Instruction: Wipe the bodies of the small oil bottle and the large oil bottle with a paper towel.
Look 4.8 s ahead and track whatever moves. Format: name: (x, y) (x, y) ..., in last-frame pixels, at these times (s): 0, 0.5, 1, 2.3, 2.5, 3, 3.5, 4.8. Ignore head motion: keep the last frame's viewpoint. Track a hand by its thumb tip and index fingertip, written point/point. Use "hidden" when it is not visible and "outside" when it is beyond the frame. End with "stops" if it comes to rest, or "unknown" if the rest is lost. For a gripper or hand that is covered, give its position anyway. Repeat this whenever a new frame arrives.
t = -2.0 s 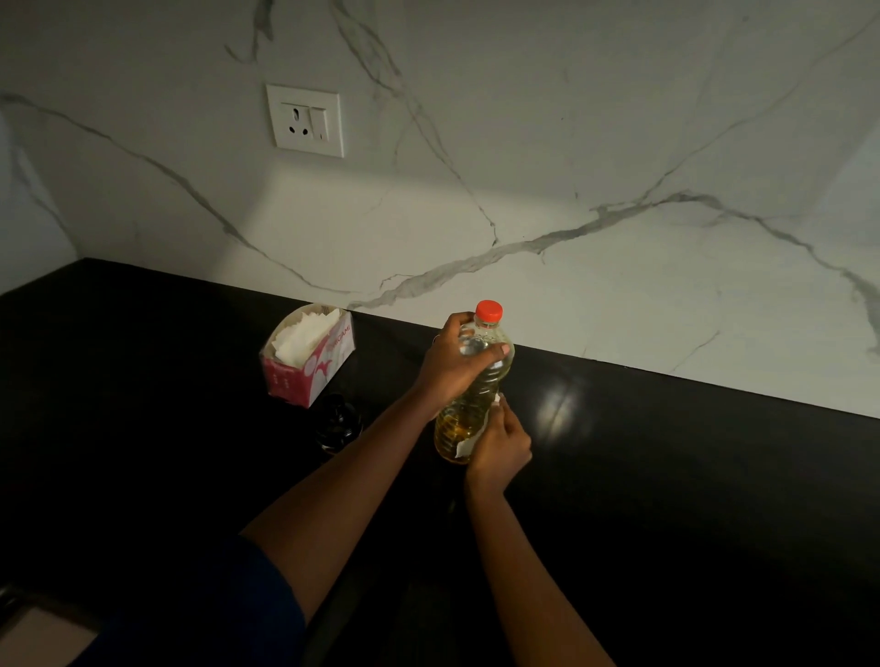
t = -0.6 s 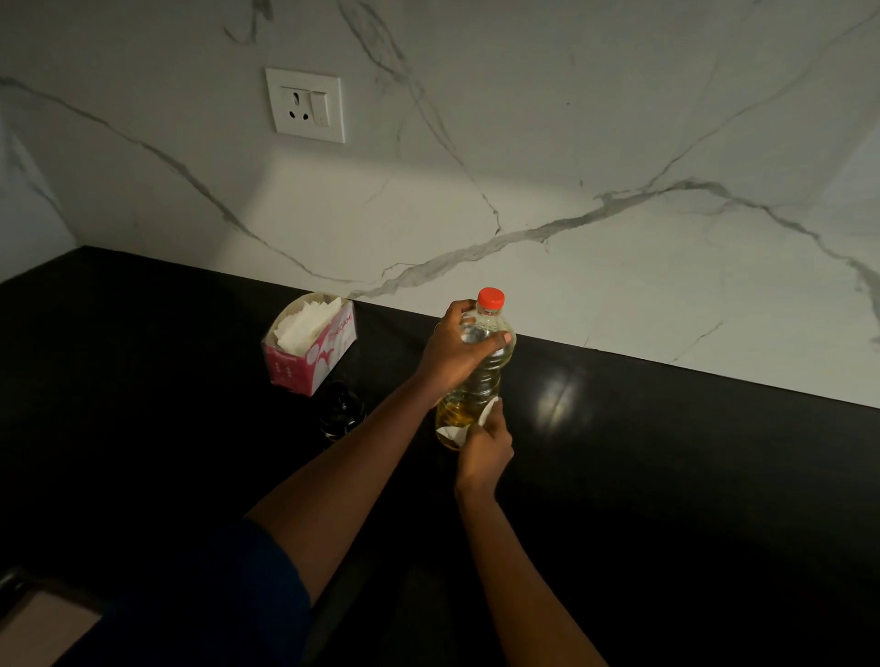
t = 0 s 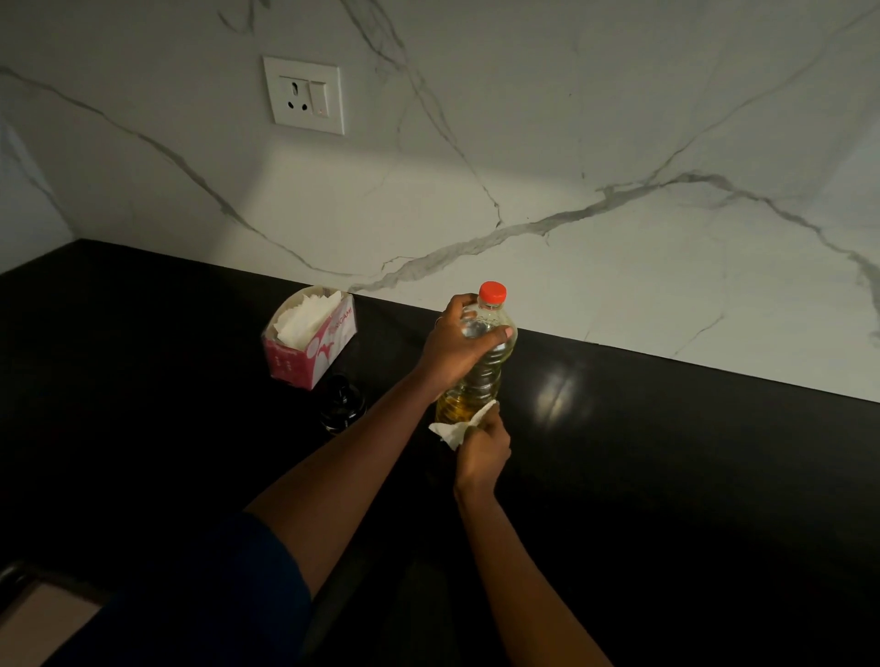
crumpled white paper towel: (459, 428) (464, 438) (469, 428) (472, 436) (478, 431) (480, 433) (480, 435) (493, 392)
right hand: (480, 428)/(486, 400) (474, 433)/(471, 415) (473, 424)/(474, 399) (477, 426)/(482, 399) (479, 407)/(474, 388) (481, 405)/(469, 392) (499, 401)/(481, 404) (478, 395)/(491, 366)

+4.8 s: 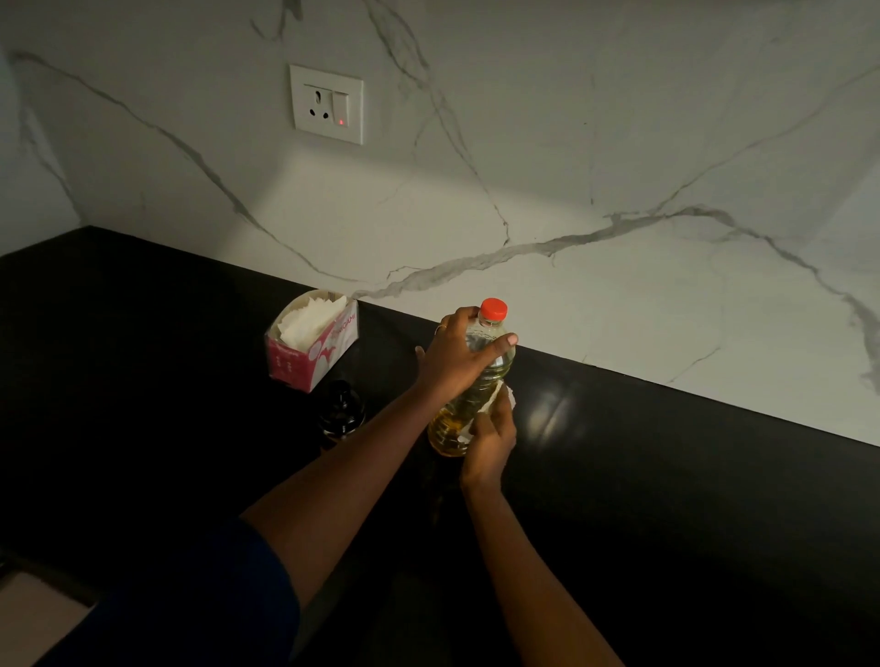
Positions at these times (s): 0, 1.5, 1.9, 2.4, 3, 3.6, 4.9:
crumpled white paper towel: (492, 407) (495, 393) (497, 378) (509, 350) (500, 360) (516, 352) (495, 386)
left hand: (513, 335)/(481, 309) (510, 337)/(481, 307) (510, 338)/(482, 311) (505, 339)/(476, 310) (494, 344)/(477, 309) (494, 343)/(475, 308) (502, 336)/(476, 310)
right hand: (478, 409)/(492, 381) (474, 395)/(497, 363) (479, 387)/(515, 351) (509, 350)/(508, 330) (517, 334)/(496, 323) (532, 344)/(532, 330) (510, 364)/(514, 344)

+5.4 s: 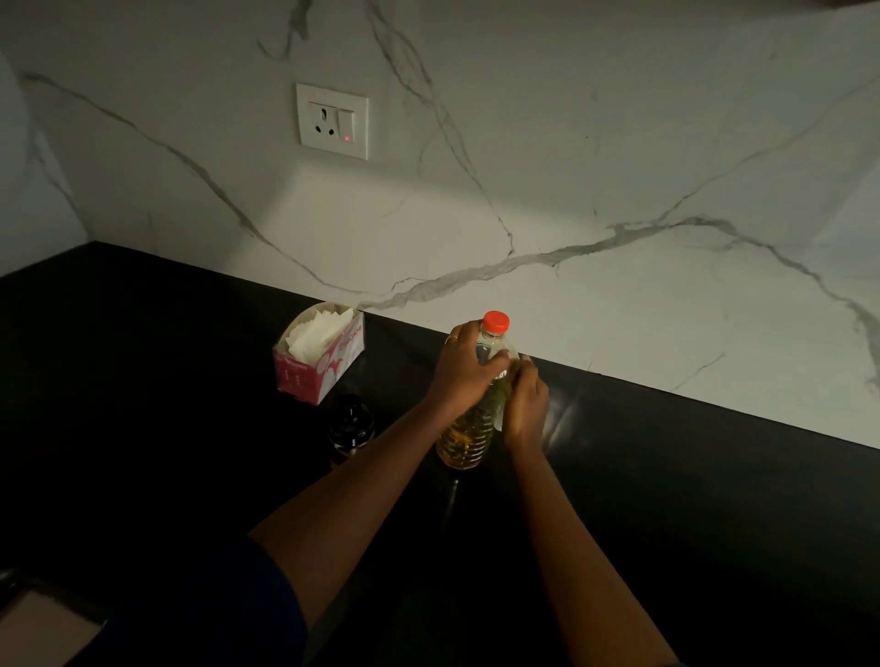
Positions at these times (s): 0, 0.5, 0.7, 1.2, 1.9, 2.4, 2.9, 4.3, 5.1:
crumpled white paper towel: (506, 391) (510, 384) (503, 402) (504, 394) (504, 406) (505, 407) (500, 424) (495, 418) (500, 407)
left hand: (506, 349)/(489, 322) (516, 342)/(491, 326) (513, 343)/(488, 326) (512, 340)/(483, 320) (511, 341)/(484, 320) (511, 341)/(485, 322) (510, 340)/(484, 321) (503, 347)/(486, 329) (514, 337)/(473, 310)
right hand: (527, 363)/(497, 367) (533, 326)/(498, 337) (525, 359)/(484, 368) (533, 354)/(493, 354) (507, 378)/(495, 359) (511, 392)/(500, 398) (499, 415)/(490, 419) (475, 430)/(468, 408) (512, 385)/(480, 385)

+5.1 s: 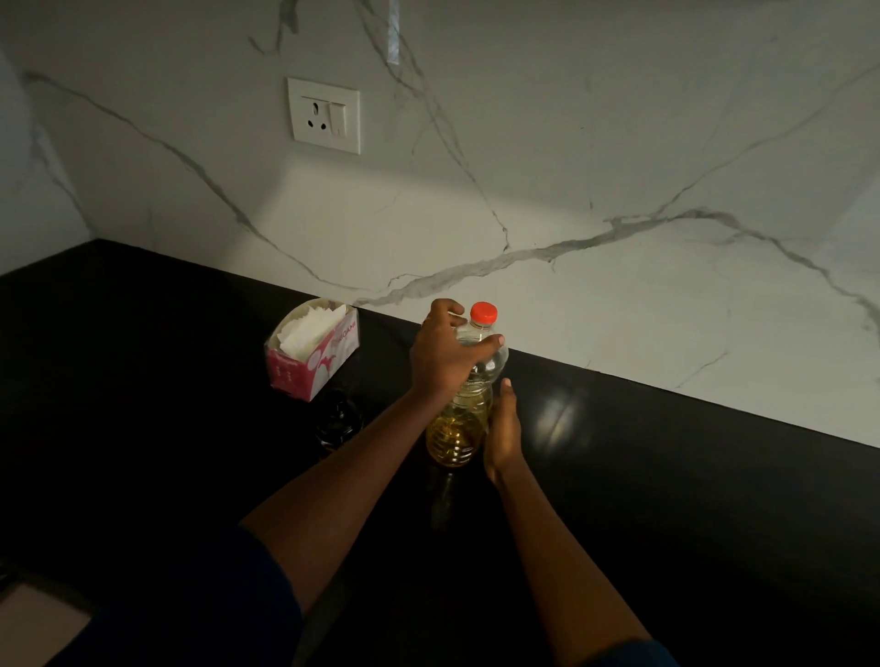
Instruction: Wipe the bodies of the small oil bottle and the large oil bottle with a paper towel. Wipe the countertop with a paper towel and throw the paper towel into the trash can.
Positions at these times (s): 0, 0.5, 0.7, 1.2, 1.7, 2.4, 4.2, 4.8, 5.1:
large clear oil bottle with red cap: (467, 386) (460, 387) (460, 387) (458, 393) (454, 401) (457, 407) (468, 410) (449, 371) (418, 306)
crumpled white paper towel: (490, 406) (492, 398) (493, 395) (495, 365) (491, 392) hidden (449, 348) (511, 384) (465, 423)
left hand: (501, 334)/(461, 306) (489, 340)/(471, 317) (500, 339)/(474, 321) (495, 337)/(456, 306) (492, 346)/(460, 309) (500, 362)/(453, 285) (459, 383)/(457, 367) (482, 362)/(440, 308) (447, 302)/(400, 250)
right hand: (503, 383)/(469, 383) (497, 374)/(463, 381) (511, 372)/(481, 375) (498, 354)/(468, 356) (505, 384)/(474, 384) (503, 304)/(468, 324) (448, 390)/(450, 367) (524, 386)/(518, 380) (463, 452)/(464, 427)

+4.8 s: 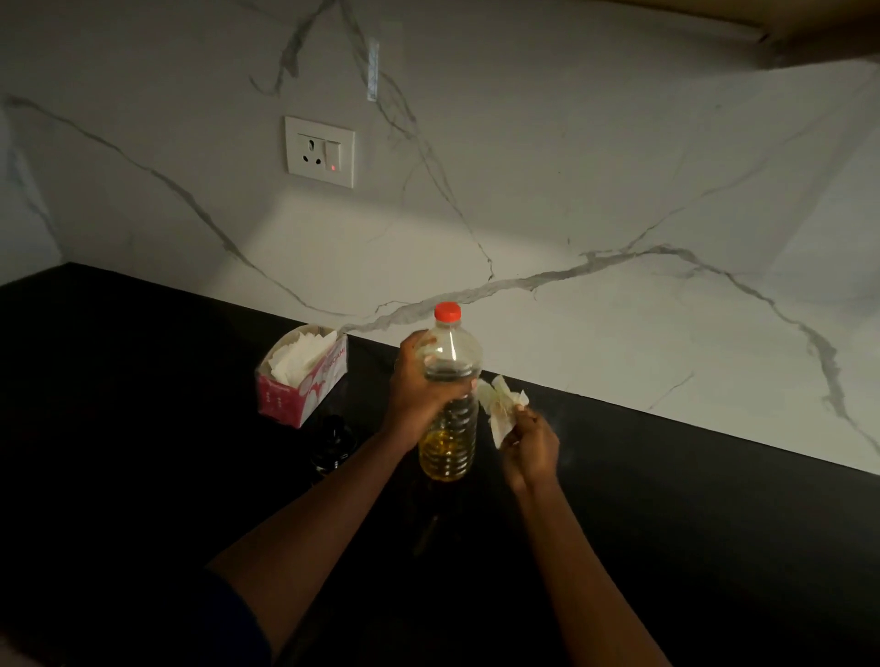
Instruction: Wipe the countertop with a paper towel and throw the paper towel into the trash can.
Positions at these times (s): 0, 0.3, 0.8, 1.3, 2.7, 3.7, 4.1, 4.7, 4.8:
large clear oil bottle with red cap: (448, 393) (418, 334) (368, 321) (325, 295) (356, 291) (429, 329) stops
crumpled white paper towel: (502, 406) (457, 446) (537, 428) (418, 361) (345, 403) (505, 446) (423, 450) (541, 482) (510, 469)
left hand: (477, 384)/(436, 334) (444, 329)/(399, 279) (390, 311)/(347, 273) (340, 286)/(304, 251) (370, 284)/(334, 251) (441, 329)/(408, 288) (347, 370)/(336, 351) (356, 481)/(331, 430) (352, 477)/(326, 433)
right hand: (514, 408)/(508, 402) (455, 474)/(455, 449) (515, 438)/(535, 430) (401, 371)/(416, 363) (347, 422)/(341, 404) (486, 469)/(502, 446) (426, 473)/(423, 447) (520, 499)/(545, 485) (488, 488)/(511, 470)

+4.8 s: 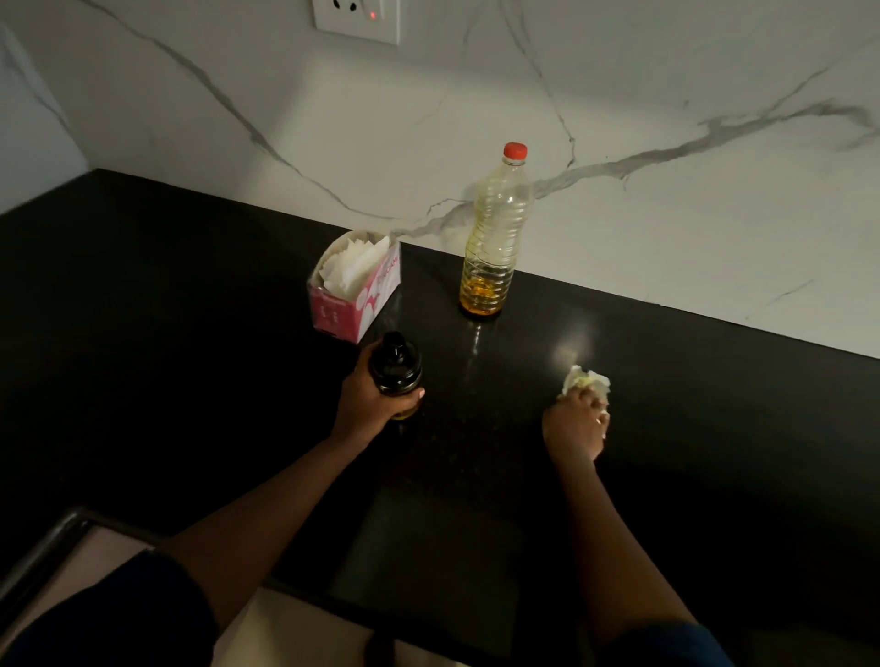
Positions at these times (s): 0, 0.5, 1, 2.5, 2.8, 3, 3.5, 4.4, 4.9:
small oil bottle with black top: (397, 373) (307, 337) (326, 381) (324, 505) (285, 546) (252, 562) (312, 534) (468, 439) (463, 391)
crumpled white paper towel: (586, 386) (369, 365) (616, 428) (670, 515) (579, 513) (423, 483) (401, 565) (617, 484) (641, 447)
left hand: (423, 396)/(391, 350) (339, 357)/(293, 308) (362, 400)/(312, 350) (361, 516)/(305, 457) (324, 556)/(266, 492) (298, 573)/(238, 506) (353, 541)/(292, 479) (491, 454)/(452, 405) (485, 406)/(448, 362)
right hand: (562, 405)/(587, 387) (366, 392)/(368, 359) (595, 458)/(612, 428) (642, 542)/(668, 516) (544, 541)/(580, 511) (409, 526)/(431, 479) (407, 608)/(399, 549) (602, 522)/(615, 480) (630, 469)/(641, 443)

